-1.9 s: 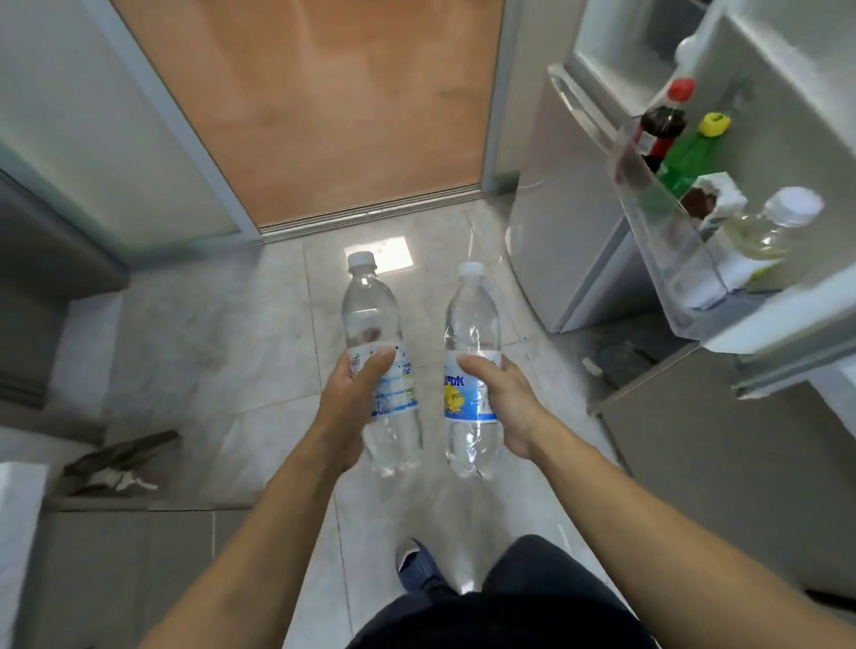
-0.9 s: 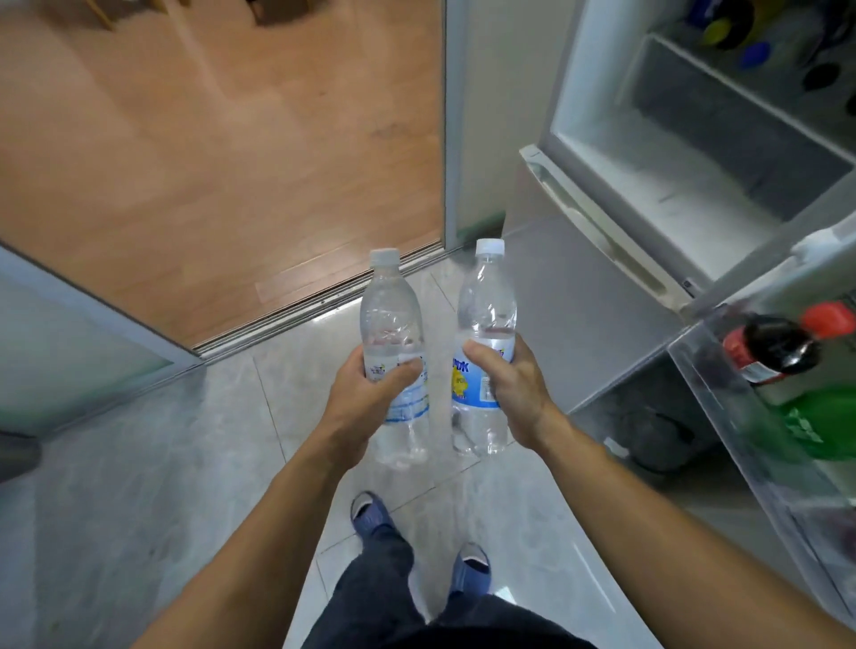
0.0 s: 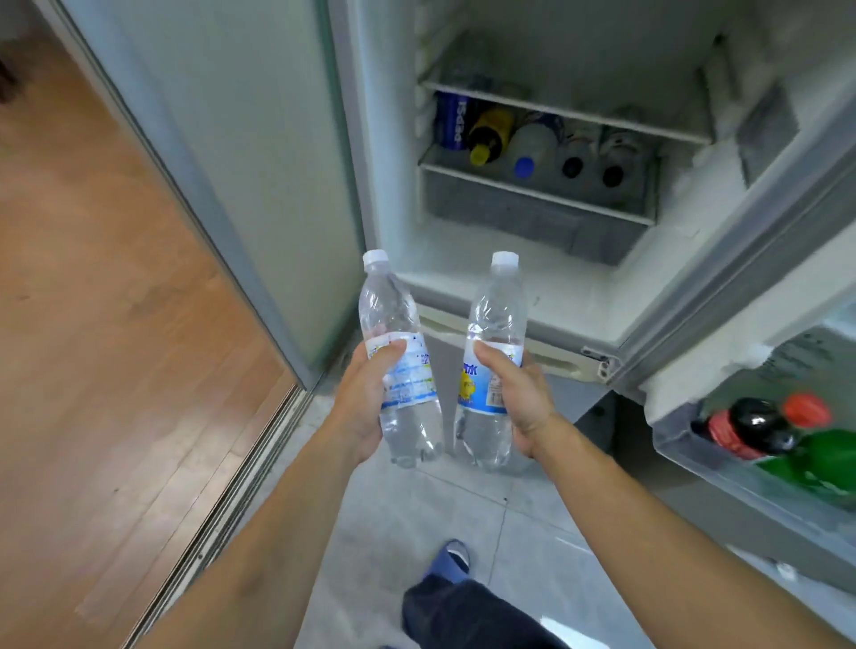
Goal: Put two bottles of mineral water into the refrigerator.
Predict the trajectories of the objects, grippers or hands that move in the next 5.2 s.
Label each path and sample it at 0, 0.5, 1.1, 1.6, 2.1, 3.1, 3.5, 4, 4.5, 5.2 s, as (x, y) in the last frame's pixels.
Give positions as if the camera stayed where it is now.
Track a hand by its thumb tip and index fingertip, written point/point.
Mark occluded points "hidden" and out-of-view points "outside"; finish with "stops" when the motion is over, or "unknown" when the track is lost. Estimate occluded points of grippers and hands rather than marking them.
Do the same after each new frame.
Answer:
clear water bottle with white cap: (400, 361) (477, 163) outside outside outside outside outside outside outside outside
clear water bottle with white cap: (491, 364) (561, 172) outside outside outside outside outside outside outside outside
left hand: (404, 346)/(402, 333) (487, 174)/(475, 150) outside outside (514, 28)/(486, 4) (503, 6)/outside (513, 11)/outside (512, 24)/(506, 24) (514, 32)/(513, 41) (548, 213)/(525, 244)
right hand: (473, 350)/(477, 347) (538, 180)/(560, 169) outside outside (516, 36)/(555, 20) (523, 12)/outside (536, 21)/(556, 3) (521, 24)/outside (542, 14)/outside (577, 241)/(572, 234)

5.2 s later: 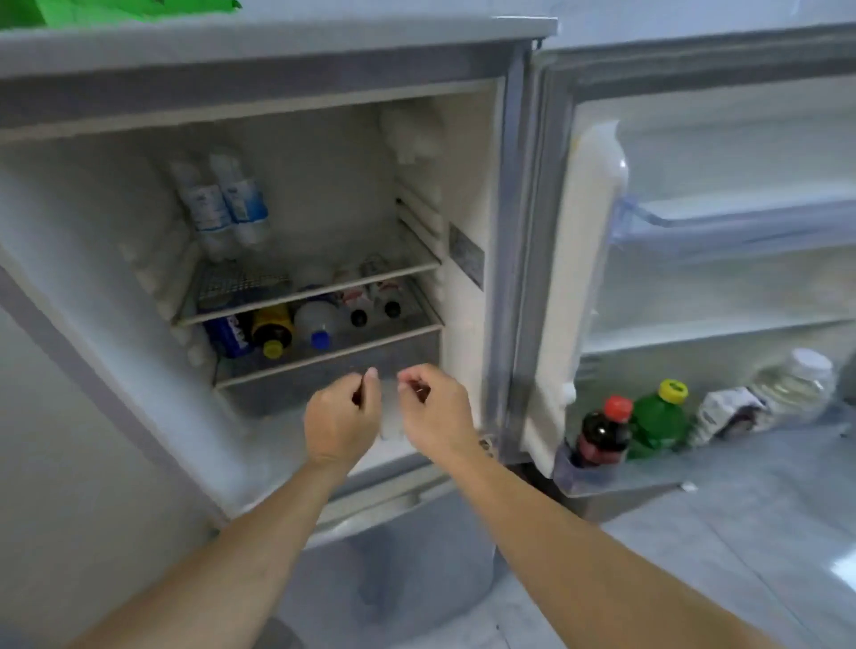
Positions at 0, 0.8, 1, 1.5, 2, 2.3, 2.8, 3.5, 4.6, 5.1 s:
left hand: (365, 377)/(363, 413) outside outside outside outside (807, 637)/outside outside outside (687, 237)/(667, 240) (633, 216)/(619, 218)
right hand: (402, 385)/(394, 381) outside outside outside outside outside outside outside (705, 219)/(691, 215) (667, 213)/(661, 210)

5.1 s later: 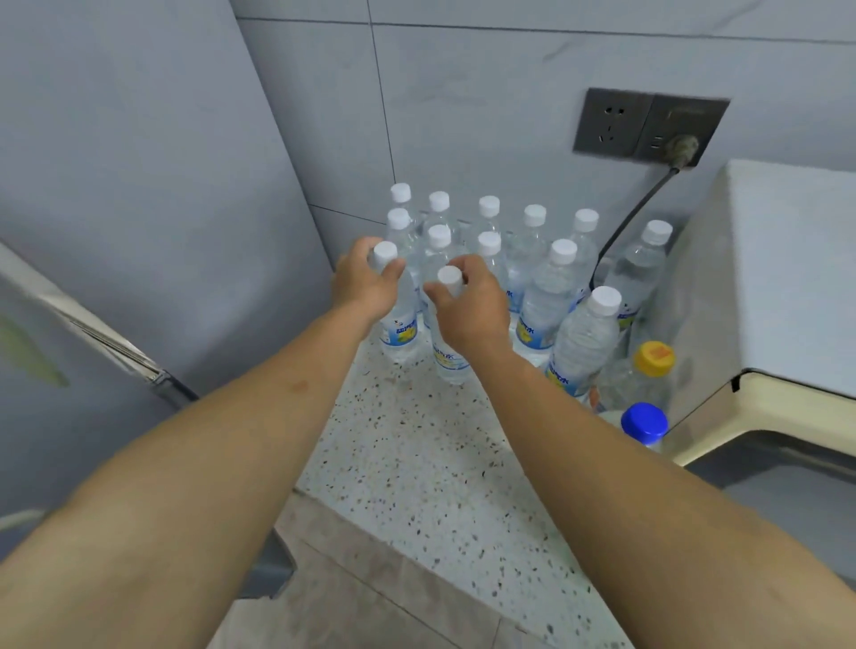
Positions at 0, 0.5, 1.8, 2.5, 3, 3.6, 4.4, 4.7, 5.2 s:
clear water bottle with white cap: (395, 308) (389, 357) (371, 501) outside outside outside outside outside outside
clear water bottle with white cap: (451, 332) (468, 364) (499, 493) outside outside outside outside outside outside
left hand: (399, 257)/(385, 248) (383, 337)/(378, 321) (366, 518)/(367, 487) outside outside outside outside outside outside
right hand: (429, 282)/(446, 272) (458, 349)/(468, 336) (457, 516)/(480, 483) outside outside outside outside outside outside

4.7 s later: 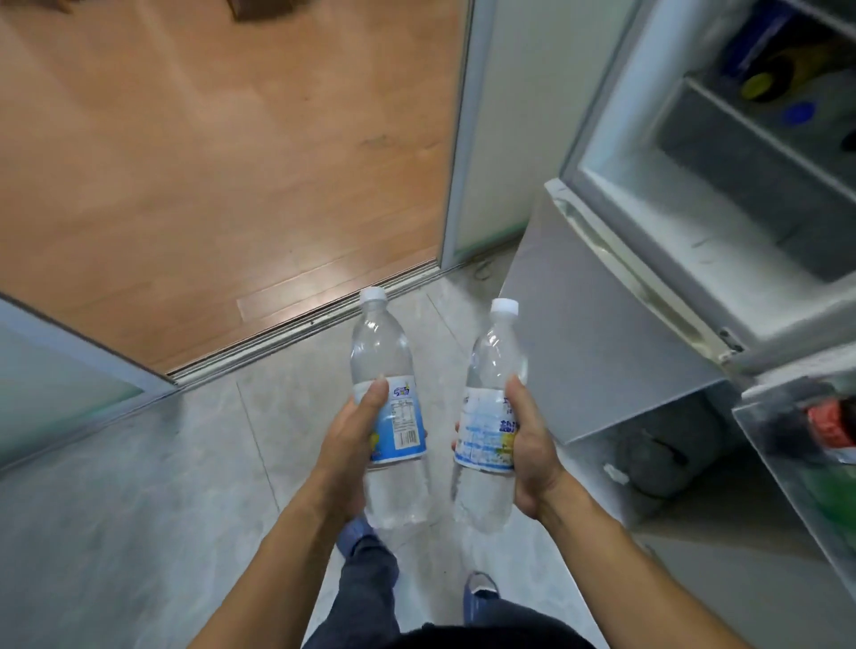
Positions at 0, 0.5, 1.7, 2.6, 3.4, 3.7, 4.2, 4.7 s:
clear water bottle with white cap: (389, 412) (446, 246) outside outside outside outside outside outside
clear water bottle with white cap: (491, 418) (527, 306) outside outside stops
left hand: (385, 386)/(410, 401) (459, 232)/(467, 253) outside outside outside outside outside outside
right hand: (502, 381)/(457, 405) (555, 286)/(509, 308) outside outside outside outside outside outside

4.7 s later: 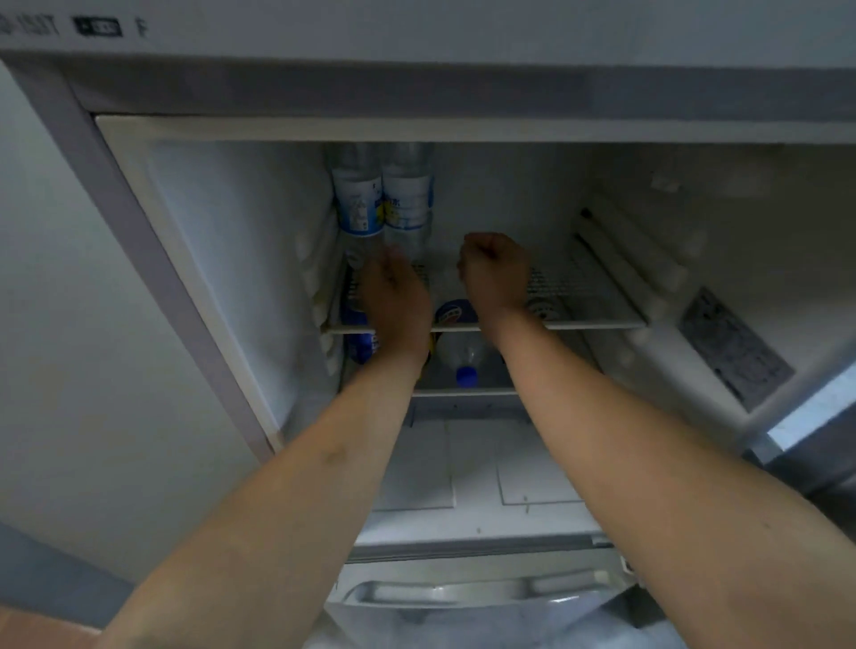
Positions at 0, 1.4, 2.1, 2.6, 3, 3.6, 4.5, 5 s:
left hand: (392, 256)/(400, 251) outside outside outside outside outside outside outside
right hand: (468, 248)/(456, 246) outside unknown

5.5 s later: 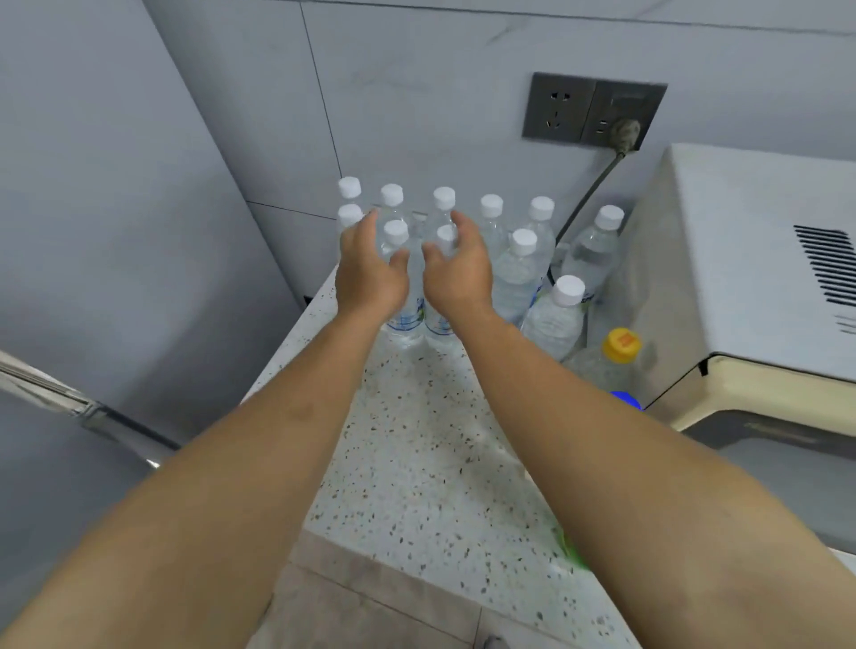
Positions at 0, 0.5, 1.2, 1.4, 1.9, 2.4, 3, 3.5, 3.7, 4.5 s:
clear water bottle with white cap: (401, 285) (402, 308) (389, 422) (407, 404) (399, 407) (367, 514) outside outside outside outside
clear water bottle with white cap: (441, 288) (446, 313) (456, 426) (463, 422) (469, 424) (489, 517) outside outside outside outside
left hand: (401, 244)/(379, 210) (401, 284)/(391, 271) (373, 397)/(375, 370) (406, 411)/(389, 362) (422, 454)/(388, 403) (369, 563)/(364, 509) outside outside unknown
right hand: (432, 241)/(457, 214) (434, 285)/(440, 276) (440, 388)/(453, 372) (430, 416)/(465, 385) (428, 463)/(469, 426) (484, 550)/(476, 513) outside outside outside outside

